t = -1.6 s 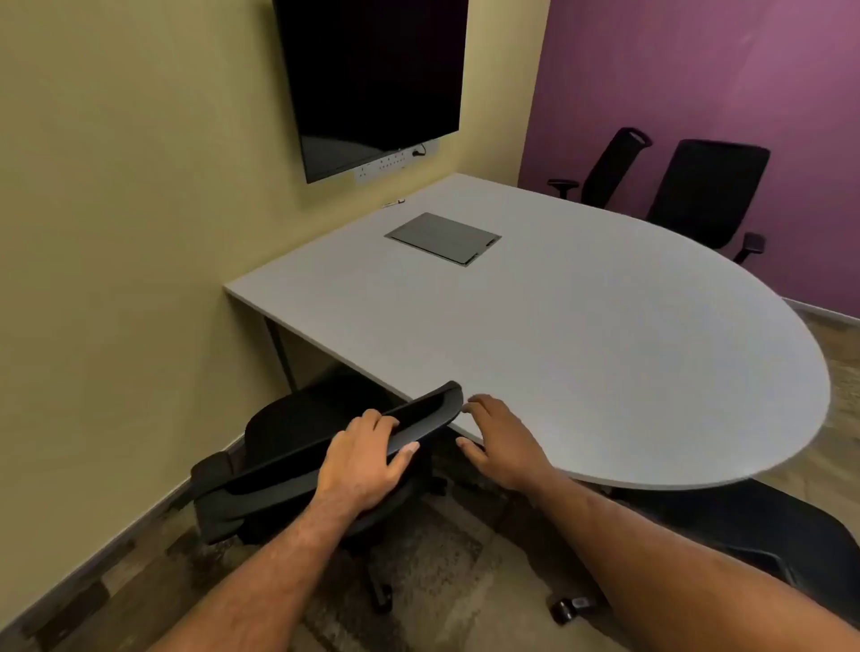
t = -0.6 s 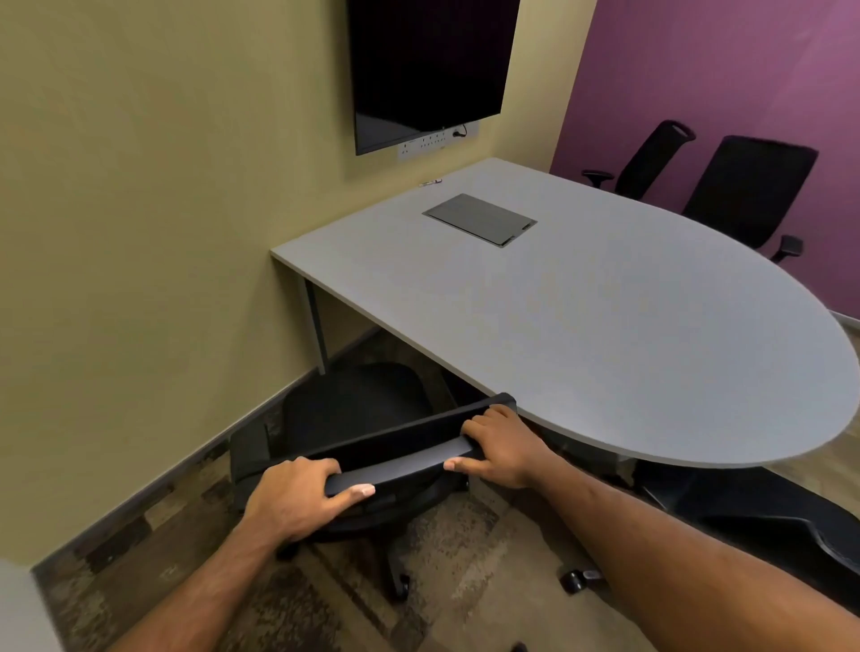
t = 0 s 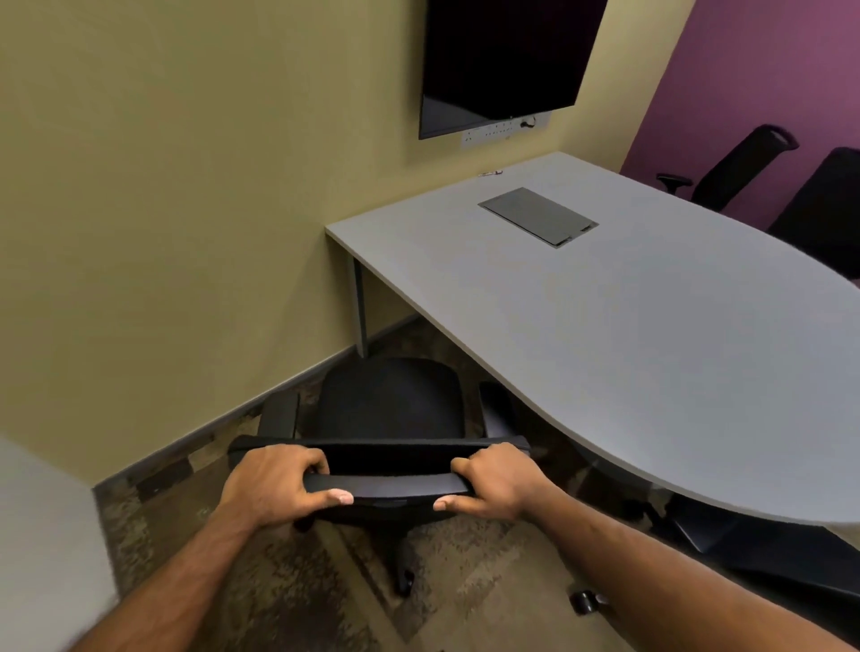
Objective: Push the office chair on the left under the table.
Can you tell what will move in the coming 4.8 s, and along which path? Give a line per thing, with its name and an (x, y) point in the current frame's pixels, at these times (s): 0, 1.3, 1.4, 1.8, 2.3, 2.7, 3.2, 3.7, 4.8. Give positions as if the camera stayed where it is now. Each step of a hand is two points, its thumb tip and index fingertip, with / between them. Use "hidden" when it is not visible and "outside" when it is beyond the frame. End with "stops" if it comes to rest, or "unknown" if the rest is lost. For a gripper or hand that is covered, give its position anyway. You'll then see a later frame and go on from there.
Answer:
black office chair with top handle: (387, 470) (322, 370) (319, 360) (326, 328) (347, 300) (360, 294) (351, 269) (343, 253) (338, 246)
left hand: (350, 493)/(322, 473) (283, 355)/(279, 353) (284, 342)/(286, 341) (298, 310)/(298, 302) (317, 288)/(310, 273) (353, 274)/(338, 252) (349, 250)/(342, 235) (345, 235)/(341, 224) (343, 222)/(348, 223)
right hand: (435, 499)/(469, 479) (331, 387)/(371, 394) (329, 376)/(369, 384) (339, 343)/(370, 356) (351, 307)/(383, 301) (374, 295)/(399, 292) (363, 272)/(392, 270) (349, 257)/(380, 257) (354, 245)/(384, 250)

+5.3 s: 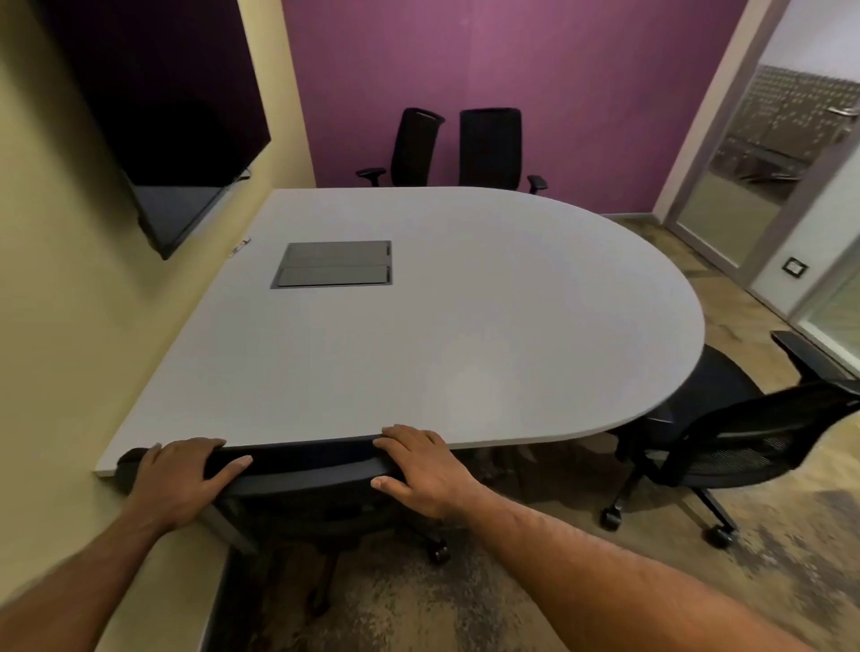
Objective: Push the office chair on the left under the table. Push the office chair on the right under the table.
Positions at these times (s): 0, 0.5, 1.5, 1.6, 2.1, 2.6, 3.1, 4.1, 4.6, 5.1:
black office chair with top handle: (320, 500) (280, 485) stops
black office chair with slatted mesh back: (736, 430) (736, 430) (736, 430) (736, 430) (736, 430) outside outside outside outside outside
left hand: (244, 457)/(219, 451) (478, 454)/(456, 419) (743, 478)/(738, 473) (764, 468)/(762, 462) (773, 329)/(762, 348) outside/(824, 374) outside/(837, 383) outside outside outside
right hand: (372, 474)/(375, 434) (529, 479)/(536, 446) outside outside outside outside outside outside outside outside

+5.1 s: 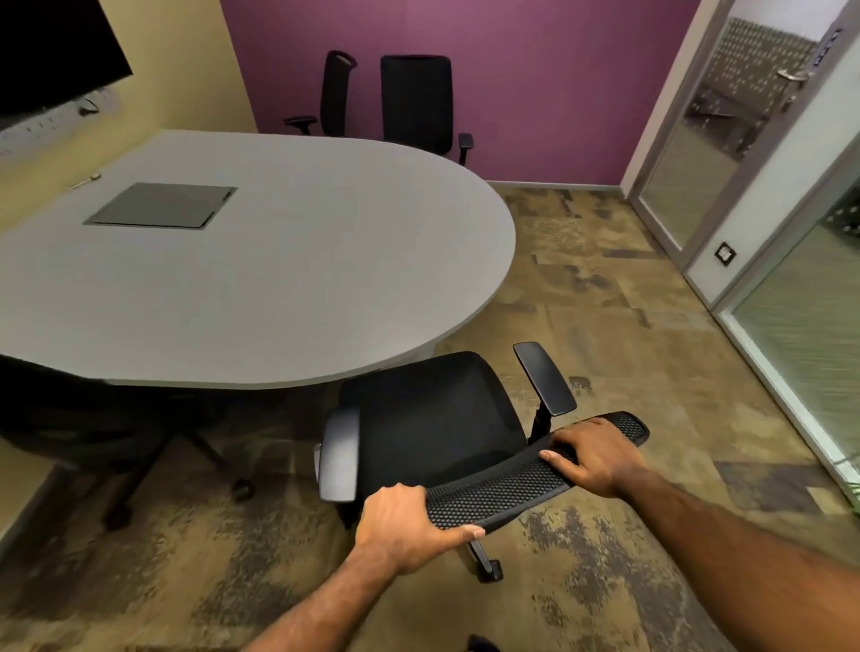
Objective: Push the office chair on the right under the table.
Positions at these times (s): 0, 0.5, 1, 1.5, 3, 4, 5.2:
black office chair with slatted mesh back: (450, 470) (416, 471) (378, 462) (353, 457) (332, 439) (314, 443) (313, 445)
left hand: (486, 532)/(420, 522) (438, 520)/(394, 499) (362, 493)/(332, 464) (289, 462)/(275, 439) (240, 405)/(228, 383) (207, 423)/(197, 395) (196, 429)/(192, 400)
right hand: (541, 447)/(554, 453) (493, 434)/(507, 436) (427, 419)/(448, 423) (390, 418)/(411, 402) (349, 376)/(372, 355) (344, 391)/(357, 368) (342, 398)/(353, 373)

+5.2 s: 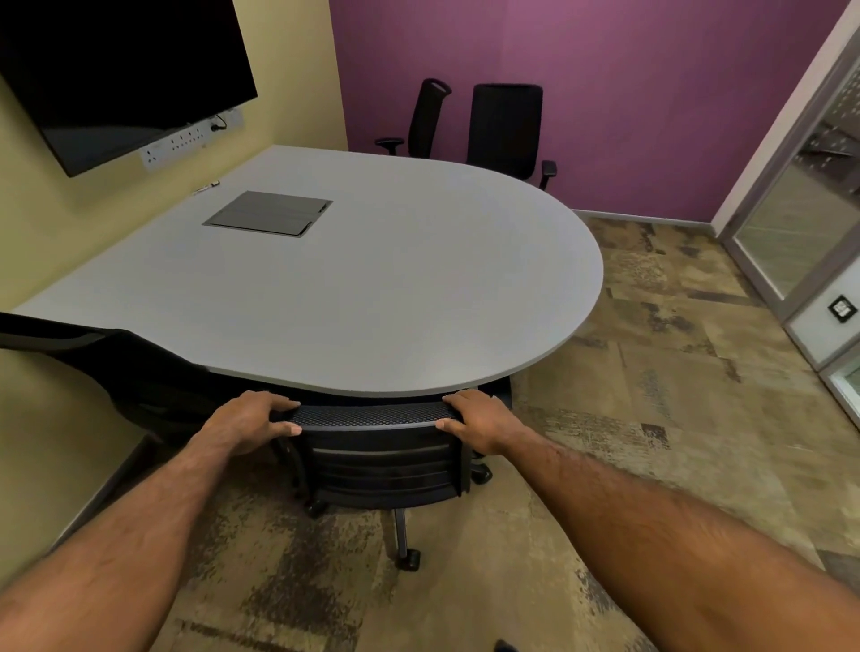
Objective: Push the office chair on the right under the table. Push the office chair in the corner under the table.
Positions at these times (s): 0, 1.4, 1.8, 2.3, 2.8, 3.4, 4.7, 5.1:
black office chair with slatted mesh back: (383, 457) (430, 460) (430, 460) hidden hidden hidden hidden hidden
left hand: (301, 429)/(298, 401) (605, 357)/(588, 348) (609, 341)/(604, 344) (642, 292)/(632, 297) (659, 247)/(654, 252) (640, 217)/(633, 220) (570, 160)/(563, 163) (555, 157)/(547, 162)
right hand: (437, 420)/(446, 395) (727, 382)/(734, 368) (751, 371)/(755, 363) (763, 311)/(769, 308) (756, 258)/(758, 257) (709, 210)/(708, 209) (616, 144)/(616, 150) (598, 131)/(598, 136)

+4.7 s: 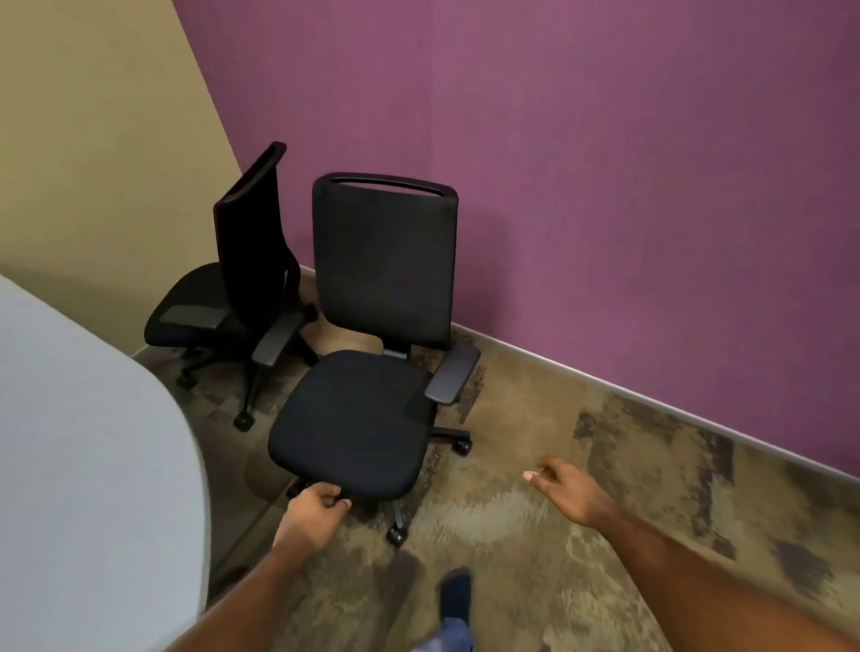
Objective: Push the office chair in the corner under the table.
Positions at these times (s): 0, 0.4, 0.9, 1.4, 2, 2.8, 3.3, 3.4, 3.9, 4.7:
black office chair with top handle: (376, 316) (376, 316) (376, 316) (376, 316) (397, 303) (417, 334) (408, 340) (407, 341) (388, 356) (331, 406)
left hand: (347, 505)/(338, 497) (391, 414)/(378, 415) (400, 302)/(405, 297) (433, 196)/(421, 199) (471, 200)/(451, 211) (503, 237)/(458, 222) (509, 240)/(452, 257) (509, 241)/(451, 261) (488, 258)/(428, 283) (418, 291)/(365, 332)
right hand: (524, 473)/(537, 470) (531, 363)/(539, 364) (514, 272)/(503, 273) (458, 191)/(462, 194) (453, 190)/(452, 193) (460, 212)/(443, 200) (469, 221)/(443, 220) (469, 223)/(443, 221) (443, 236)/(423, 235) (365, 271)/(346, 270)

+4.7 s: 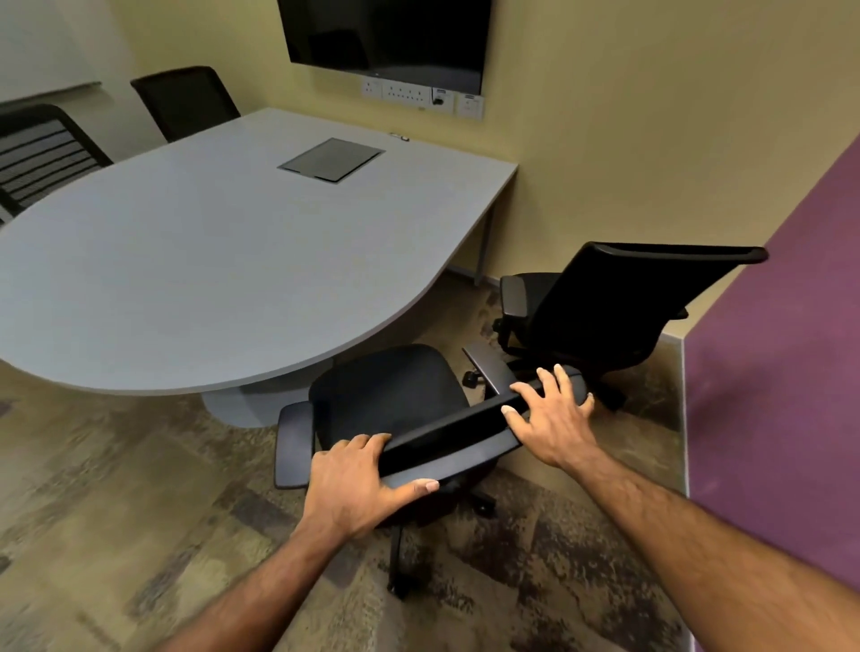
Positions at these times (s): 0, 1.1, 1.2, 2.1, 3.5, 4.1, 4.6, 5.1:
black office chair with top handle: (419, 437) (376, 409) (371, 406) (352, 414) (370, 406) (384, 400) (395, 389) (401, 385)
left hand: (433, 477)/(389, 423) (365, 377)/(333, 361) (359, 363)/(330, 355) (299, 361)/(284, 360) (353, 350)/(318, 354) (392, 347)/(356, 359) (412, 327)/(372, 337) (414, 322)/(379, 337)
right hand: (508, 407)/(514, 386) (419, 356)/(426, 319) (416, 345)/(422, 312) (381, 366)/(373, 335) (448, 329)/(435, 302) (469, 313)/(460, 294) (484, 300)/(467, 279) (491, 300)/(469, 277)

